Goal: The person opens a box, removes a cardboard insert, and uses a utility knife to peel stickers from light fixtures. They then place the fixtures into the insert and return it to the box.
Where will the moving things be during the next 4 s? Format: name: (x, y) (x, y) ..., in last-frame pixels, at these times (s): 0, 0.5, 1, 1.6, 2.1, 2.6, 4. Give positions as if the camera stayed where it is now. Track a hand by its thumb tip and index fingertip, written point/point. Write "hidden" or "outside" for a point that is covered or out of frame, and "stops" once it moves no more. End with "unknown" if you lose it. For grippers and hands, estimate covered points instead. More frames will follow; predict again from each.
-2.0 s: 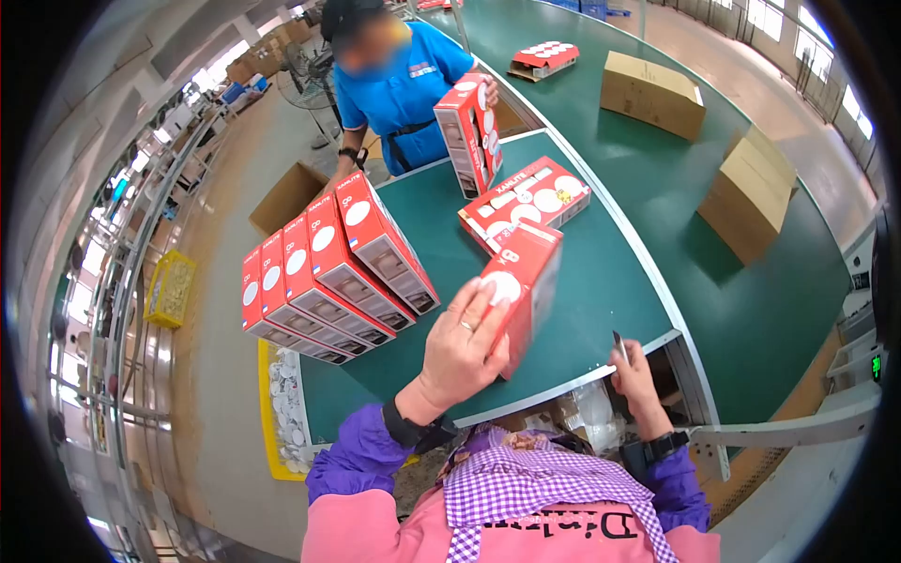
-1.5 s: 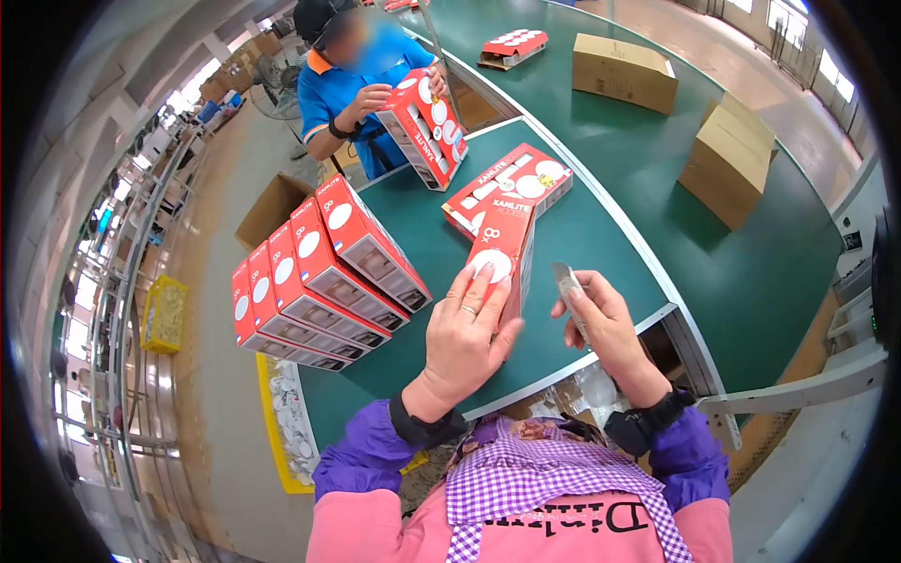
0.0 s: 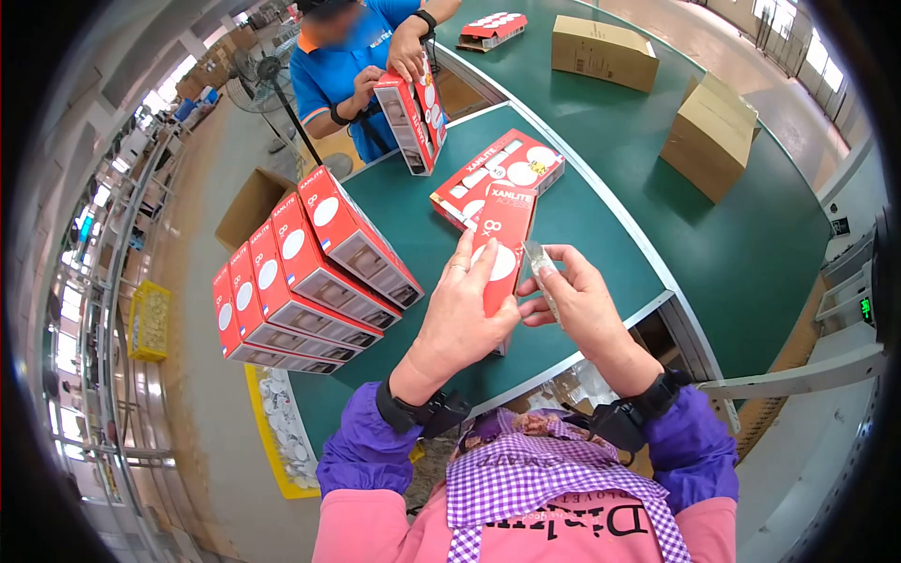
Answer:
red Xanlite product box: (503, 253) (500, 251) (500, 249) (511, 248) (540, 260) (547, 257) (552, 285)
utility knife: hidden (545, 282) (549, 278) (561, 266) (577, 277) (595, 255) (622, 244)
left hand: (505, 301)/(491, 239) (503, 300)/(485, 240) (506, 301)/(485, 241) (511, 301)/(488, 229) (521, 300)/(511, 225) (524, 292)/(521, 220) (521, 294)/(545, 238)

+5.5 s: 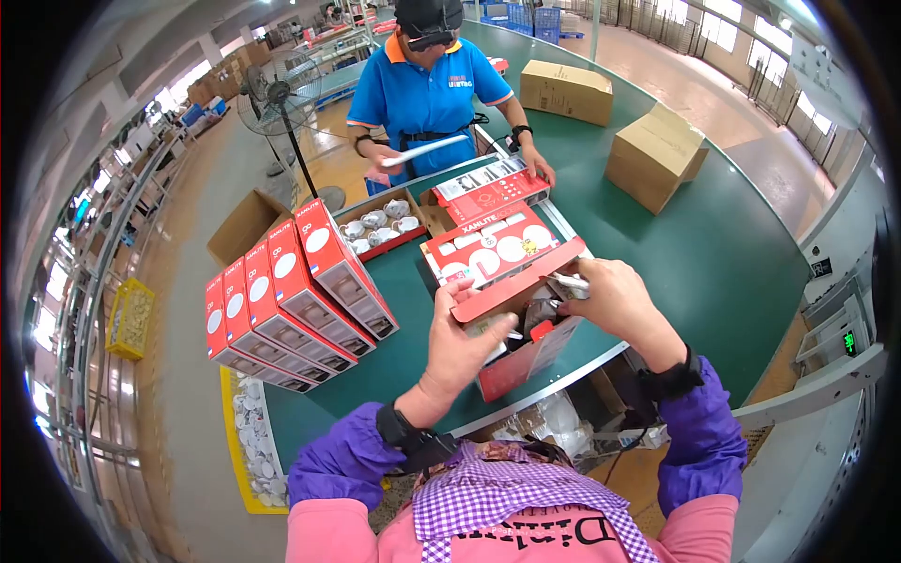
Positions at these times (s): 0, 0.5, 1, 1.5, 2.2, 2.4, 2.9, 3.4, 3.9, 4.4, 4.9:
red Xanlite product box: (524, 327) (526, 338) (520, 342) (513, 335) (508, 327) (516, 326) (530, 322) (508, 355) (437, 395) (413, 393) (409, 392)
utility knife: (569, 284) (584, 307) (572, 312) (565, 328) (571, 308) (549, 307) (562, 275) (617, 309) (610, 321) (635, 314) (592, 295)
cardboard insert with eight light fixtures: (532, 312) (520, 330) (507, 331) (506, 309) (499, 298) (504, 294) (513, 292) (593, 313) (550, 335) (554, 333) (559, 318)
white paper leaflet: hidden hidden hidden hidden hidden hidden hidden hidden (527, 355) (533, 346) (545, 326)
left hand: (508, 318)/(483, 287) (476, 319)/(448, 257) (477, 351)/(448, 294) (456, 296)/(457, 267) (449, 272)/(463, 252) (468, 266)/(481, 246) (462, 338)/(472, 320) (422, 342)/(432, 343) (370, 367)/(379, 373) (350, 365)/(367, 372) (340, 370)/(350, 377)
right hand: (566, 313)/(574, 276) (585, 313)/(585, 297) (570, 320)/(585, 302) (581, 329)/(571, 318) (582, 317)/(563, 299) (575, 304)/(566, 285) (560, 276)/(571, 277) (603, 316)/(603, 316) (596, 324)/(599, 330) (623, 316)/(626, 320) (586, 308)/(595, 310)

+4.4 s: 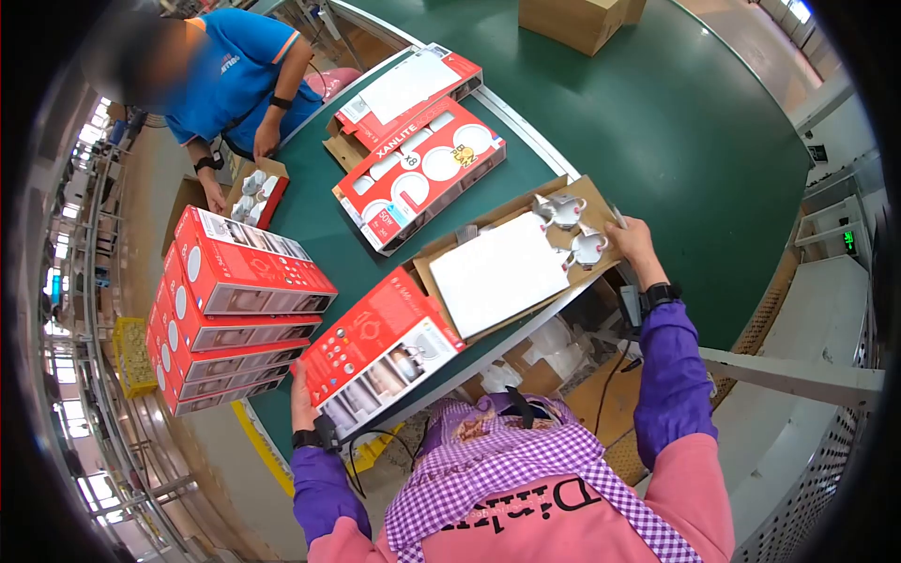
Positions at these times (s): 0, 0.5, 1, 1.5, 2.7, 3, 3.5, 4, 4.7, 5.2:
red Xanlite product box: (380, 352) (378, 348) (381, 343) (372, 345) (355, 363) (350, 368) (373, 364) hidden hidden hidden
utility knife: (619, 220) (560, 204) (461, 270) (420, 284) (506, 252) (438, 291) (470, 278) (585, 261) (594, 315) (579, 368)
cardboard insert with eight light fixtures: (518, 259) (518, 246) (518, 246) (518, 246) (379, 333) (358, 359) (377, 354) (463, 294) (476, 294) (497, 290)
white paper leaflet: (498, 273) (505, 253) (396, 276) (362, 349) hidden hidden hidden hidden hidden hidden
left hand: (296, 360)/(319, 355) (293, 362)/(309, 359) (307, 387)/(313, 384) (329, 373)/(308, 365) (314, 399)/(285, 378) (307, 414)/(289, 403) (322, 413)/(311, 395) (389, 334)/(380, 309) (371, 348)/(381, 332) (463, 330)/(443, 306)
right hand: (605, 224)/(609, 226) (554, 224)/(566, 223) (441, 281)/(442, 266) (410, 292)/(410, 282) (498, 260)/(492, 254) (429, 295)/(434, 293) (458, 293)/(455, 285) (571, 274)/(563, 265) (574, 318)/(568, 316) (559, 365)/(557, 357)

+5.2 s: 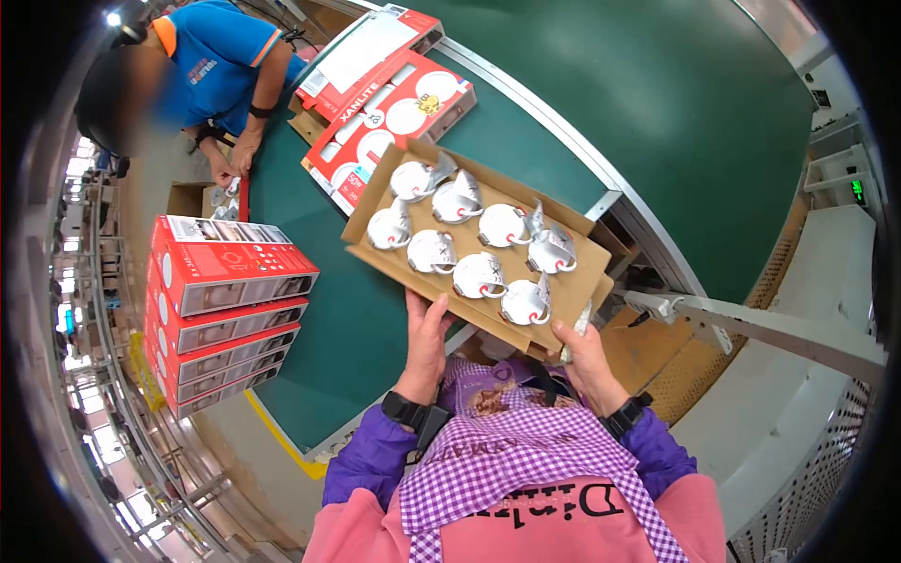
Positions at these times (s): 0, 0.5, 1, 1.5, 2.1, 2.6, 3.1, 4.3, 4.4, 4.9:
utility knife: (579, 327) (638, 293) (523, 119) (468, 131) (451, 138) (455, 128) (466, 119) (412, 133) (408, 138) (403, 141)
cardboard insert with eight light fixtures: (479, 246) (476, 230) stops
left hand: (442, 295)/(422, 270) (428, 276)/(423, 252) (432, 290)/(421, 265) (440, 187)/(420, 133) (458, 177)/(442, 133) (458, 175)/(428, 133) (457, 175)/(427, 134) (403, 213)/(373, 179) (404, 209)/(374, 176) (411, 207)/(380, 177)
right hand: (556, 324)/(553, 314) (612, 293)/(606, 299) (492, 123)/(487, 129) (469, 138)/(462, 132) (467, 136)/(457, 133) (457, 131)/(461, 130) (450, 129)/(459, 132) (406, 150)/(414, 158) (403, 158)/(411, 165) (402, 165)/(404, 168)

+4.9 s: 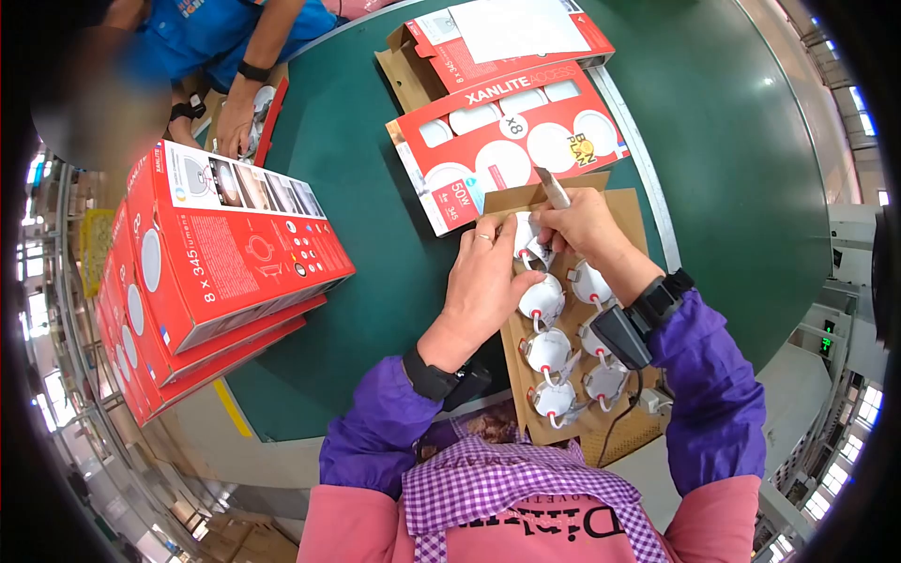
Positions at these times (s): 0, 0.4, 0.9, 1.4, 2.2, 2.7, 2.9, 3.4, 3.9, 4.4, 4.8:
utility knife: (553, 189) (564, 210) (582, 254) (588, 239) (580, 216) (554, 226) (549, 250) (549, 236) (563, 233) (646, 267) (629, 283)
left hand: (534, 277)/(511, 221) (533, 276)/(509, 220) (525, 285)/(510, 220) (533, 279)/(540, 210) (538, 277)/(534, 210) (537, 276)/(538, 208) (541, 274)/(539, 209) (534, 269)/(536, 208) (533, 273)/(534, 207) (576, 311)/(591, 265) (593, 308)/(600, 263)
right hand: (538, 216)/(538, 220) (547, 222)/(554, 228) (581, 268)/(586, 258) (587, 260)/(570, 247) (586, 217)/(573, 206) (567, 233)/(560, 223) (566, 246)/(564, 233) (566, 239)/(562, 225) (581, 237)/(571, 222) (631, 265)/(632, 256) (634, 293)/(629, 283)

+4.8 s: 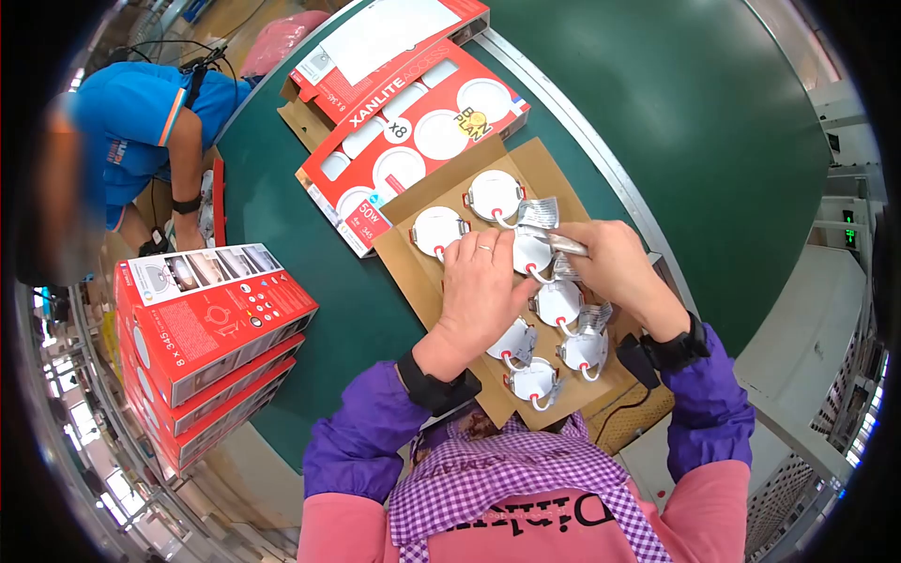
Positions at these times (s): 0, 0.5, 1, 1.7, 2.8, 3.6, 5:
utility knife: (560, 243) (555, 220) (555, 222) (567, 222) (557, 226) (561, 222) (566, 221)
left hand: (527, 281)/(512, 233) (535, 287)/(524, 228) (551, 285)/(524, 227) (545, 287)/(523, 229) (545, 289)/(525, 228) (546, 286)/(531, 228) (543, 283)/(523, 224)
right hand: (568, 252)/(562, 243) (567, 228)/(559, 222) (563, 237)/(566, 230) (563, 235)/(556, 226) (565, 236)/(560, 227) (564, 230)/(563, 220) (548, 231)/(553, 221)

